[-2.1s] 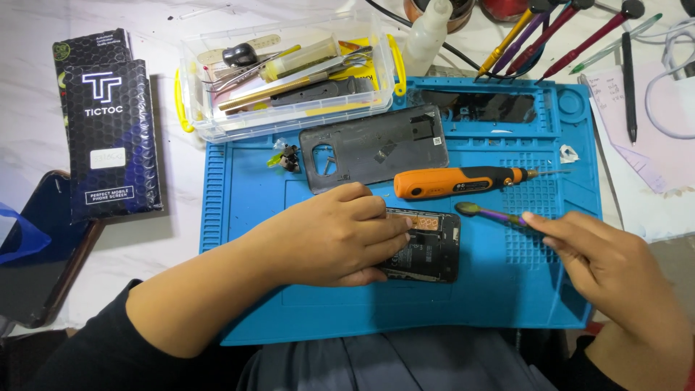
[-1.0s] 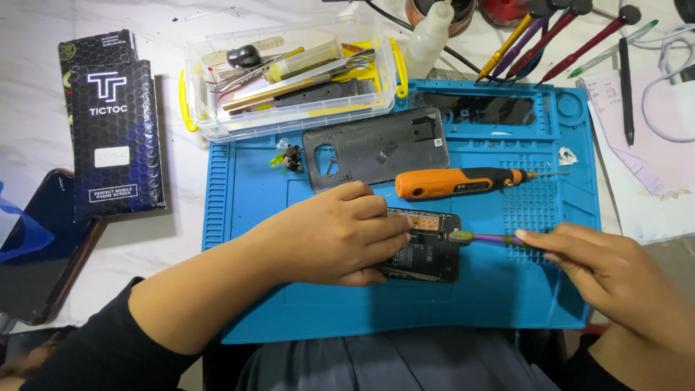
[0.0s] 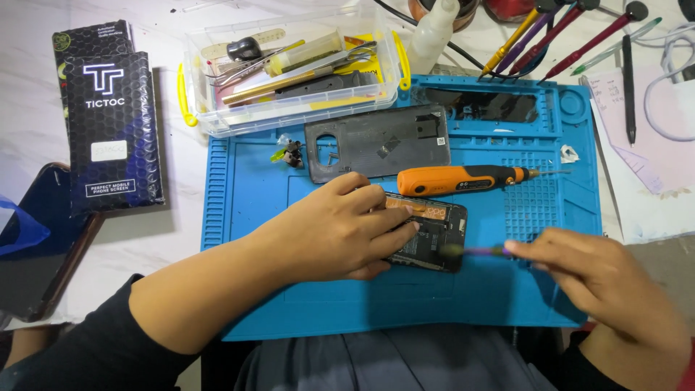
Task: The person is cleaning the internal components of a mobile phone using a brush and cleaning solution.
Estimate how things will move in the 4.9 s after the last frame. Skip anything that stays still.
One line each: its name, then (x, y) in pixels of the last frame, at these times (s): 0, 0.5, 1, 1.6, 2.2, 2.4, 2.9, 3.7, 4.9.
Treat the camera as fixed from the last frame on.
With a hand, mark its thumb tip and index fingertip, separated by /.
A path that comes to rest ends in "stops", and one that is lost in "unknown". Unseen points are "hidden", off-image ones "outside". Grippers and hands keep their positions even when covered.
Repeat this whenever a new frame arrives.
purple and green toothbrush: (508, 251) (520, 234) (482, 266) (481, 265) (504, 254) (459, 242) (476, 251) (515, 127) hidden
left hand: (386, 261)/(411, 226) (354, 276)/(403, 194) (352, 272)/(404, 190) (353, 272)/(405, 194) (355, 272)/(408, 193) (357, 270)/(407, 192) (356, 272)/(408, 193) (354, 275)/(404, 209) (332, 148)/(339, 128)
right hand: (550, 264)/(505, 240) (544, 253)/(530, 229) (528, 277)/(490, 262) (530, 280)/(486, 259) (554, 273)/(513, 246) (493, 259)/(463, 241) (514, 270)/(480, 249) (527, 193)/(514, 125) (412, 163)/(417, 89)

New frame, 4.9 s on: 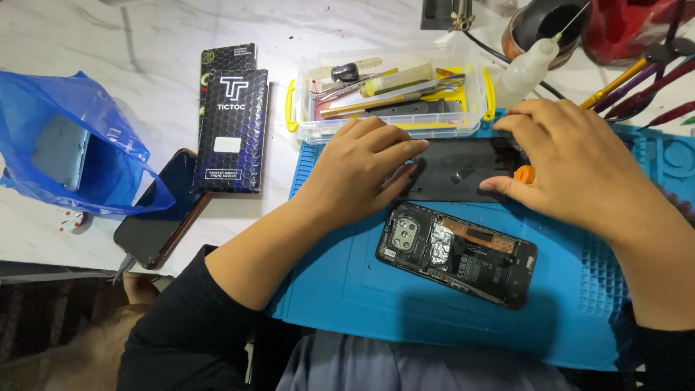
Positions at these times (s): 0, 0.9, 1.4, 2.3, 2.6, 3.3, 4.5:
dark phone back cover: (454, 169) (470, 189) (591, 249) (456, 254) (435, 259) (445, 252) (443, 249)
left hand: (414, 164)/(425, 148) (387, 190)/(399, 196) (411, 205)/(406, 168) (383, 274)/(438, 192) (374, 275)/(428, 193) (377, 261)/(427, 199) (392, 253)/(442, 206)
right hand: (487, 189)/(503, 119) (515, 240)/(493, 163) (589, 322)/(613, 261) (456, 294)/(469, 256) (443, 298)/(441, 265) (453, 293)/(463, 250) (455, 285)/(459, 253)

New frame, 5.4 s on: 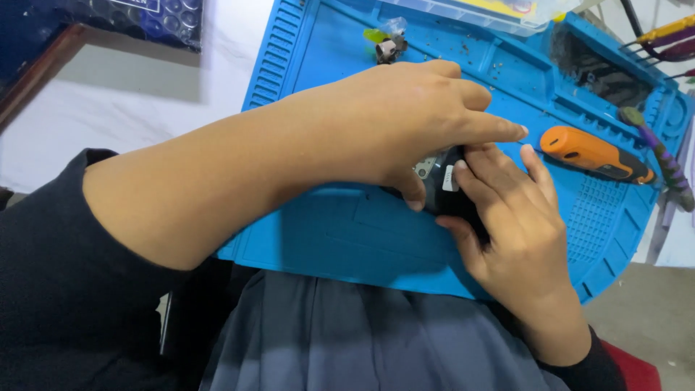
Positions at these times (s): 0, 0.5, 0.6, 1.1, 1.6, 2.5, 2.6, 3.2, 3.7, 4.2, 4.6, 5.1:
black smartphone: (462, 187) (456, 186) (455, 185) (450, 185) (454, 183) (507, 166) (508, 164) (527, 164) (513, 191) (506, 205) stops
dark phone back cover: (463, 185) (459, 182) (457, 182) (453, 181) (456, 179) (513, 155) (514, 153) (535, 151) (525, 184) (526, 196) stops
left hand: (408, 207)/(514, 134) (406, 171)/(482, 114) (407, 172)/(477, 122) (380, 173)/(465, 116) (384, 170)/(468, 115) (450, 125)/(435, 126) (455, 118)/(438, 123) (501, 112)/(454, 109) (490, 191)/(487, 164) (508, 180)/(474, 178) (501, 189)/(522, 192) (486, 159)/(548, 162)
right hand: (442, 214)/(456, 175) (463, 228)/(483, 178) (465, 223)/(486, 183) (487, 241)/(502, 193) (486, 246)/(507, 188) (570, 198)/(566, 170) (580, 189)/(567, 170) (564, 188)/(581, 177) (553, 223)/(567, 206) (550, 225)/(554, 214) (540, 225)/(543, 218) (552, 219)/(541, 222)

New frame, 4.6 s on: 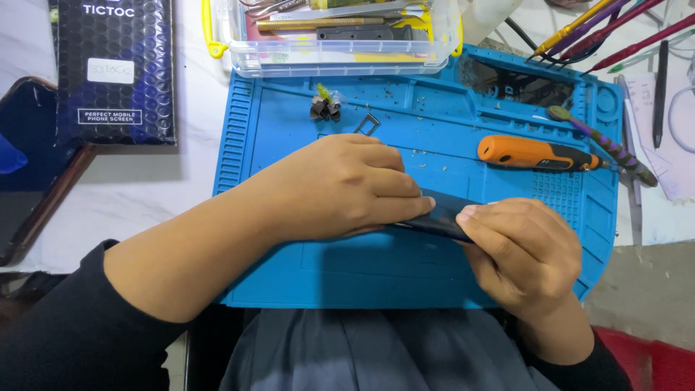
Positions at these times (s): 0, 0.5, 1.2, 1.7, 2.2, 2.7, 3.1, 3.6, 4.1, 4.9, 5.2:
dark phone back cover: (439, 212) (437, 212) (442, 212) (453, 219) (490, 201) (443, 210) (444, 212) (440, 212) (438, 212) (440, 217) (441, 226)
yellowish syringe tube: (353, 2) (353, 2) (353, 2) (353, 2) (353, 2) (363, 7) (365, 25) outside outside hidden hidden
bunch of metal tweezers and hand tools: (337, 17) (337, 17) (337, 17) (337, 17) (337, 17) (374, 15) (387, 9) (356, 13) (356, 13) (367, 9) (367, 13)
left hand: (412, 206)/(428, 205) (397, 183)/(442, 177) (389, 163)/(422, 164) (344, 65)/(365, 46) outside (344, 39)/(354, 1) (333, 41)/(356, 16) outside outside (341, 42)/(334, 16) (327, 37)/(330, 12)
right hand: (459, 231)/(461, 224) (467, 223)/(458, 228) (449, 252)/(464, 202) (463, 268)/(462, 210) (549, 200)/(555, 183) (482, 203)/(474, 187) (477, 202)/(468, 187) (474, 204)/(464, 185) (473, 205)/(465, 185) (462, 234)/(460, 191) (450, 273)/(450, 198)

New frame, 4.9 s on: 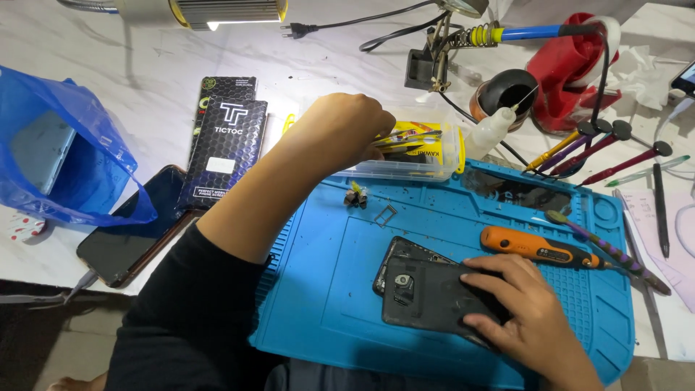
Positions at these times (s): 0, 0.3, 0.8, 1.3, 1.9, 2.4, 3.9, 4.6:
black smartphone: (439, 291) (439, 291) (439, 291) (439, 291) (439, 291) (435, 284) (504, 293) (457, 250)
dark phone back cover: (444, 296) (444, 304) (446, 290) (442, 295) (517, 305) (435, 283) (511, 290) hidden
bunch of metal tweezers and hand tools: (391, 140) (392, 141) (392, 138) (396, 140) (422, 137) (363, 145) stops
left hand: (373, 157)/(370, 141) (364, 153)/(368, 138) (346, 125)/(366, 134) (377, 140)/(369, 138) (417, 152)/(409, 162) (410, 172)/(413, 175) (430, 288)/(492, 205) (455, 221)/(468, 210)
right hand: (463, 313)/(462, 276) (451, 349)/(452, 280) (450, 331)/(456, 274) (446, 338)/(451, 283) (548, 323)/(581, 295) (442, 322)/(450, 256) (533, 354)/(496, 283) (458, 313)/(455, 258)

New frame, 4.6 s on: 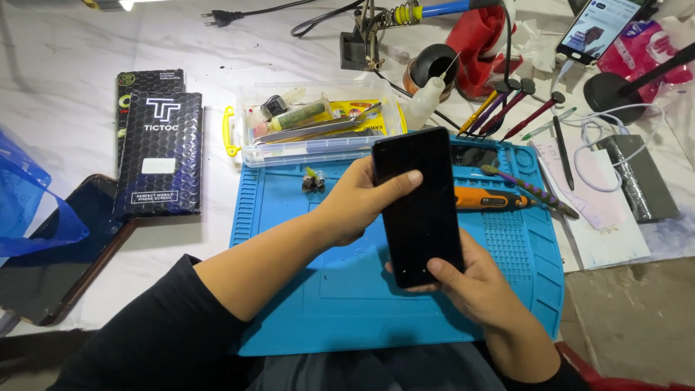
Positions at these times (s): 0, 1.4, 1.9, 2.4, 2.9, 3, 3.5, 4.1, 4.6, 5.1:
black smartphone: (419, 209) (393, 202) (395, 204) (398, 203) (399, 203) (400, 204) (395, 203) (398, 202) (396, 205) (403, 217)
left hand: (416, 178)/(424, 169) (393, 163)/(395, 158) (396, 166)/(397, 159) (398, 168)/(399, 159) (398, 168)/(401, 158) (400, 169)/(401, 158) (399, 164)/(405, 160) (405, 165)/(408, 155) (405, 167)/(405, 157) (408, 180)/(428, 162)
right hand: (431, 262)/(419, 217) (523, 37)/(506, 56) (513, 48)/(509, 58) (532, 53)/(535, 62) (522, 67)/(526, 80) (519, 69)/(526, 82) (634, 12)/(615, 25) (425, 164)/(438, 172) (423, 164)/(442, 167) (436, 186)/(450, 181)

